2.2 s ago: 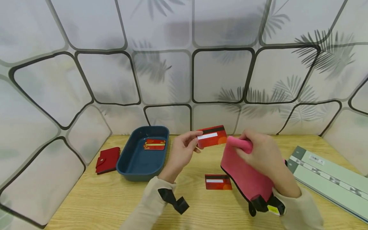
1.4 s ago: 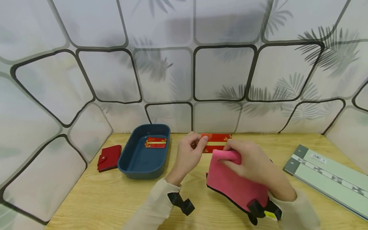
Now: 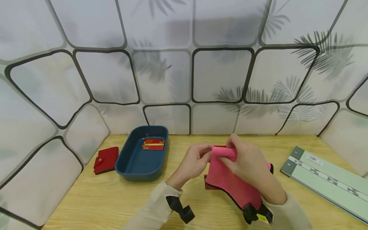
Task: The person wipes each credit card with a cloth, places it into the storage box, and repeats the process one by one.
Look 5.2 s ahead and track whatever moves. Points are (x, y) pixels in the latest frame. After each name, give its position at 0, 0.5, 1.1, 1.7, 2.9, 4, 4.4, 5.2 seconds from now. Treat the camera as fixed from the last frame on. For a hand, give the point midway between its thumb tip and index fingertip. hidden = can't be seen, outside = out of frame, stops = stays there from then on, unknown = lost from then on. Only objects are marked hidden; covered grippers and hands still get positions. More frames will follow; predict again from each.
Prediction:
red credit card: (220, 146) (213, 152) (220, 155) (211, 149) (155, 144) stops
red credit card: (210, 185) (210, 185) (210, 185) (210, 185) (210, 185) (210, 185) (210, 185) (220, 183)
pink cloth with black trim: (235, 179) (237, 180) (252, 174) (255, 172) (254, 173) (251, 172) stops
left hand: (217, 152) (215, 154) (208, 152) (198, 145) (150, 141) (193, 166) (206, 183) (211, 176)
right hand: (223, 154) (227, 156) (244, 149) (249, 145) (251, 145) (247, 142) (245, 145) (243, 146)

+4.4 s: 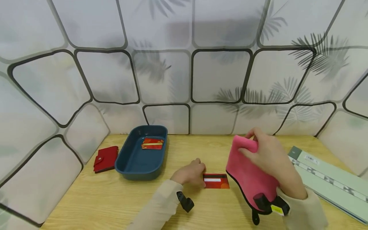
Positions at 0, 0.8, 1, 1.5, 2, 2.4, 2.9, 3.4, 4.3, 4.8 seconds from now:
red credit card: (216, 181) (218, 179) (216, 171) (210, 152) (217, 143) (217, 141) (217, 143) (211, 148) (206, 133) (205, 135)
pink cloth with black trim: (249, 172) (249, 173) (248, 174) (246, 175) (232, 183) (230, 178) (231, 177) (235, 176) (248, 169) (237, 170)
left hand: (205, 182) (209, 175) (210, 167) (203, 148) (207, 142) (213, 143) (213, 147) (212, 147) (201, 135) (203, 137)
right hand: (243, 144) (241, 145) (239, 146) (236, 149) (218, 162) (219, 154) (222, 153) (230, 151) (248, 141) (235, 145)

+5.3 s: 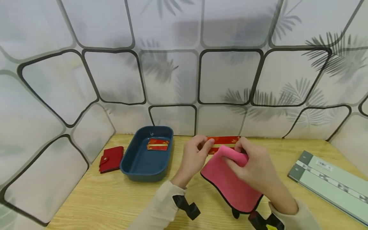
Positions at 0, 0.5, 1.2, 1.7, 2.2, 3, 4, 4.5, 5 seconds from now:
red credit card: (223, 144) (224, 144) (222, 149) (221, 152) (224, 146) (215, 142) (153, 141) (158, 144) (161, 146)
pink cloth with black trim: (233, 180) (234, 178) (236, 180) (242, 179) (264, 173) (259, 176) (254, 177) (255, 179) (251, 180)
left hand: (212, 145) (220, 147) (223, 149) (220, 150) (210, 144) (201, 141) (143, 137) (149, 140) (150, 137)
right hand: (230, 157) (226, 155) (230, 154) (234, 154) (257, 148) (254, 148) (247, 151) (246, 152) (241, 153)

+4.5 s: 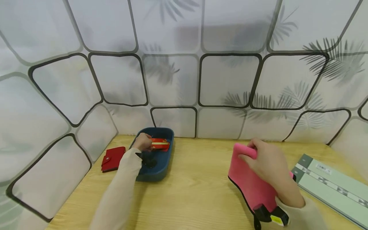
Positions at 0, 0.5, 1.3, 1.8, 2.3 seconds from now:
pink cloth with black trim: (252, 179) (248, 180) (249, 178) (248, 187) (256, 193)
left hand: (151, 140) (151, 138) (167, 134) (160, 144) (163, 148)
right hand: (243, 153) (238, 154) (242, 151) (235, 159) (239, 168)

